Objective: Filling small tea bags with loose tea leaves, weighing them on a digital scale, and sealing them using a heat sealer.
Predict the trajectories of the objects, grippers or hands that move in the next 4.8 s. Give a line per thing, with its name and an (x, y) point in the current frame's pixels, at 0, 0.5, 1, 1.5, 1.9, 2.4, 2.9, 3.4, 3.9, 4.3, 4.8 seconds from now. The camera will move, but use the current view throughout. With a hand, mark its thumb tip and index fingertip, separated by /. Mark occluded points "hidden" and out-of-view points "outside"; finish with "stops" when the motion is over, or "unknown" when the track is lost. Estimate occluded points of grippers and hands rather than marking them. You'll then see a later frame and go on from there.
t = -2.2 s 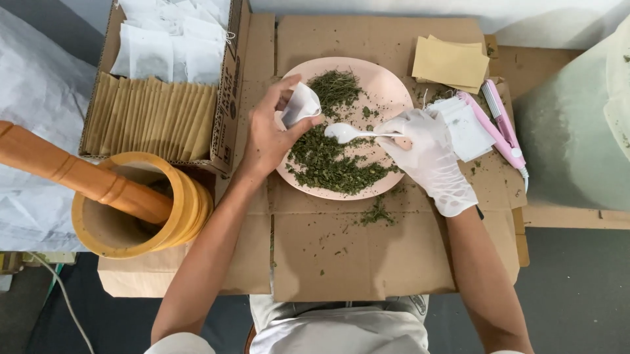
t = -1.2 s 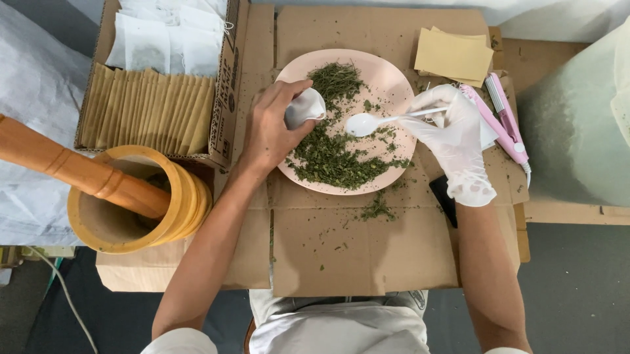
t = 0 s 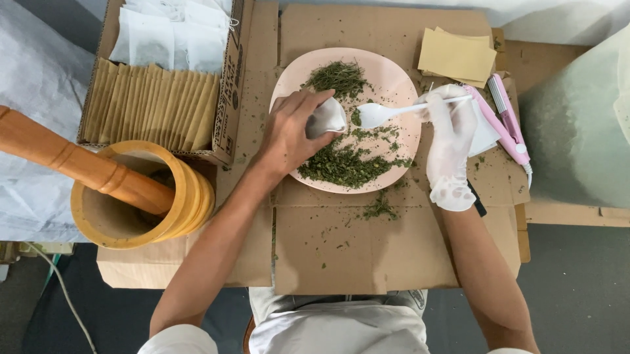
white tea bag: (327, 117) (335, 124) (338, 126) (341, 120) (330, 109) (304, 88) (312, 93) (308, 94) (310, 97) (313, 98) (317, 103)
white plastic spoon: (406, 109) (401, 117) (401, 114) (386, 123) (393, 116) (375, 126) (376, 124) (385, 127) (371, 132) (398, 117) (383, 126)
left hand: (328, 135)/(331, 94) (338, 139)/(342, 101) (342, 139)/(347, 102) (349, 135)/(350, 101) (331, 119)/(327, 85) (306, 97)/(286, 63) (311, 103)/(306, 70) (311, 103)/(309, 70) (312, 106)/(310, 72) (314, 107)/(312, 70) (321, 115)/(320, 78)
right hand: (432, 96)/(428, 100) (421, 106)/(415, 110) (425, 101)/(417, 109) (403, 118)/(395, 120) (419, 122)/(406, 123) (389, 117)/(385, 116) (387, 115)/(379, 122) (396, 113)/(390, 119) (383, 124)/(376, 130) (413, 106)/(405, 112) (399, 109)/(390, 117)

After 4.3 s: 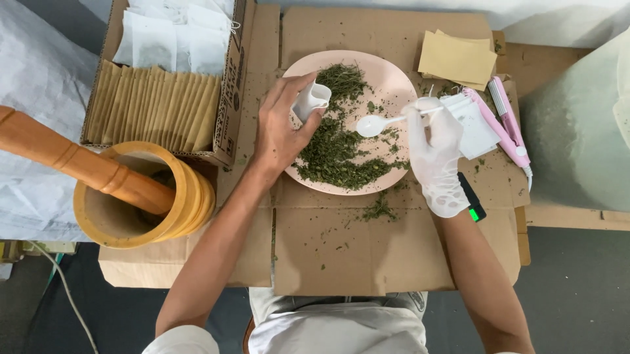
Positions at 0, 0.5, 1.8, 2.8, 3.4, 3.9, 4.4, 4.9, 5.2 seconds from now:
white tea bag: (313, 100) (317, 105) (304, 91) (333, 118) (318, 110) (365, 146) (439, 147) (462, 154) (470, 163)
white plastic spoon: (398, 119) (383, 128) (390, 126) (416, 108) (380, 123) (380, 132) (379, 142) stops
left hand: (315, 108)/(312, 72) (321, 117)/(321, 80) (308, 104)/(297, 69) (340, 133)/(337, 93) (320, 108)/(325, 83) (363, 118)/(399, 109) (433, 174)/(429, 160) (453, 178)/(447, 173) (448, 163)/(447, 168)
right hand: (413, 108)/(405, 114) (399, 111)/(390, 119) (408, 114)/(397, 121) (442, 101)/(427, 106) (391, 118)/(394, 114) (383, 155)/(396, 134) (446, 161)/(452, 173) (461, 168)/(471, 164) (474, 168)/(482, 164)

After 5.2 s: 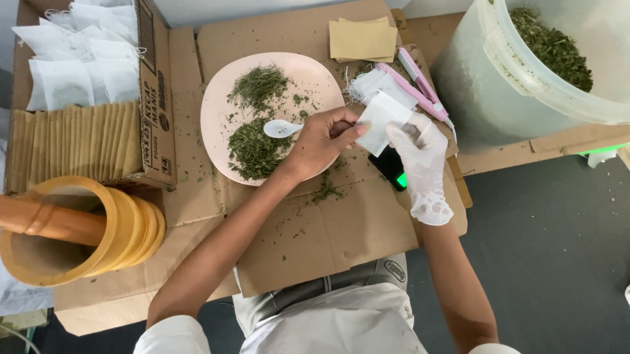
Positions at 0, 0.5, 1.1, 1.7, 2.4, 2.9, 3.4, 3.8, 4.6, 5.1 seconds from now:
white tea bag: (382, 123) (405, 141) (402, 145) (402, 145) (402, 145) (402, 145) (349, 113) (249, 97) (254, 117) (253, 120)
white plastic spoon: (298, 127) (298, 127) (298, 127) (298, 127) (298, 127) (298, 127) (298, 127) (297, 123) (307, 84) (305, 90)
left hand: (361, 127)/(364, 133) (392, 135)/(379, 141) (384, 132)/(379, 135) (383, 132)/(379, 136) (382, 133)/(378, 137) (383, 131)/(379, 135) (342, 120)/(356, 97) (246, 98)/(238, 113) (252, 119)/(259, 120) (251, 118)/(260, 122)
right hand: (389, 127)/(395, 122) (417, 142)/(428, 126) (435, 137)/(438, 129) (435, 138)/(436, 132) (435, 138)/(435, 132) (429, 140)/(432, 130) (367, 106)/(371, 88) (301, 122)/(304, 117) (319, 87)/(313, 85) (316, 89)/(313, 95)

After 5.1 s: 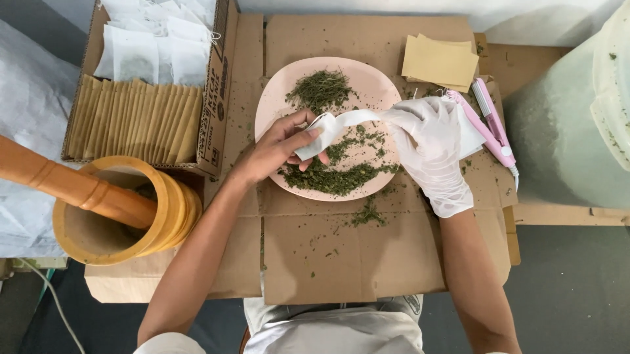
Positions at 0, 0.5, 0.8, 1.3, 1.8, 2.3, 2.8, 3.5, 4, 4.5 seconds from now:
white tea bag: (318, 137) (320, 140) (320, 118) (335, 110) (332, 109) (332, 114) (325, 108) (334, 114) (326, 108) (324, 107)
white plastic spoon: (378, 116) (371, 125) (369, 120) (369, 118) (368, 118) (366, 123) stops
left hand: (315, 134)/(323, 139) (315, 136)/(324, 144) (314, 123)/(322, 121) (314, 122)/(322, 133) (318, 116)/(320, 139) (317, 115)/(328, 118) (305, 112)/(317, 113) (316, 118)/(328, 119) (307, 109)/(318, 109) (304, 108)/(315, 108)
right hand: (389, 116)/(384, 122) (382, 125)/(378, 127) (379, 122)/(378, 122) (378, 119)/(377, 119) (374, 121)/(372, 120) (368, 125)/(364, 124) (373, 124)/(369, 122) (368, 127)/(364, 122) (374, 127)/(371, 124) (377, 125)/(373, 122)

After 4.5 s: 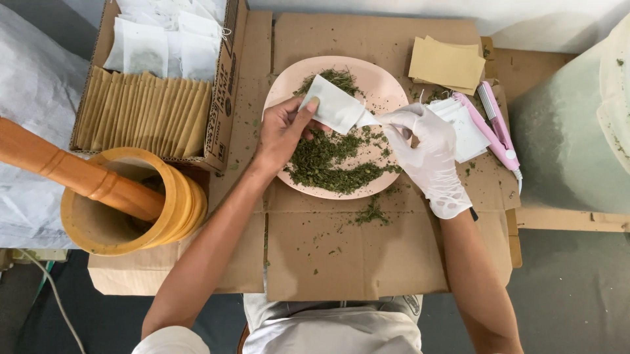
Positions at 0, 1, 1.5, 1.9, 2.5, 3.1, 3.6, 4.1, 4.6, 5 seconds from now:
white tea bag: (333, 104) (365, 94) (362, 107) (370, 106) (374, 117) (435, 159) (466, 186) stops
white plastic spoon: (377, 121) (365, 129) (383, 140) stops
left hand: (312, 104)/(323, 105) (350, 133)/(357, 111) (364, 128)/(365, 141) (367, 132)/(361, 143) (370, 143)/(374, 121) (410, 151)/(405, 165) (452, 175)/(436, 181) (448, 171)/(433, 176) stops
right hand: (385, 124)/(381, 120) (379, 109)/(381, 103) (366, 107)/(382, 112) (386, 96)/(391, 100) (387, 116)/(396, 108) (459, 158)/(469, 155) (485, 189)/(497, 182) (509, 191)/(505, 187) (508, 190)/(502, 187) (507, 189)/(500, 189)

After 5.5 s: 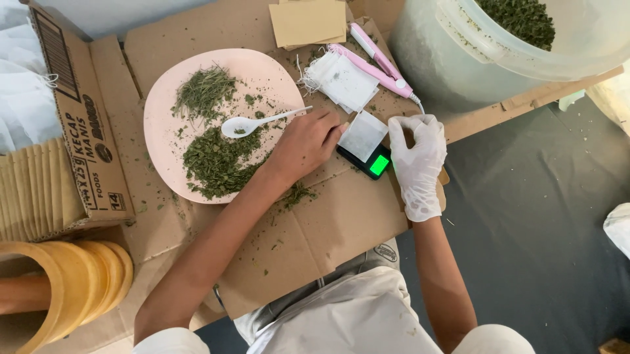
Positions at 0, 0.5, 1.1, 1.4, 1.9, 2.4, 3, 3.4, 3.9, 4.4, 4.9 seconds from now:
white tea bag: (362, 136) (362, 136) (360, 140) (358, 139) (286, 112) (134, 27) outside outside (5, 107) (24, 106) (24, 106)
left hand: (342, 123)/(335, 136) (341, 123)/(334, 136) (331, 119)/(329, 124) (308, 125)/(311, 121) (277, 105)/(282, 117) (110, 5)/(108, 38) outside outside outside unknown
right hand: (393, 122)/(395, 127) (398, 121)/(397, 128) (370, 128)/(376, 124) (377, 121)/(377, 119) (308, 96)/(310, 83) (158, 19)/(156, 15) (13, 86)/outside (34, 97)/(13, 80) (58, 58)/(27, 45) (195, 67)/(196, 64) (375, 96)/(361, 80)

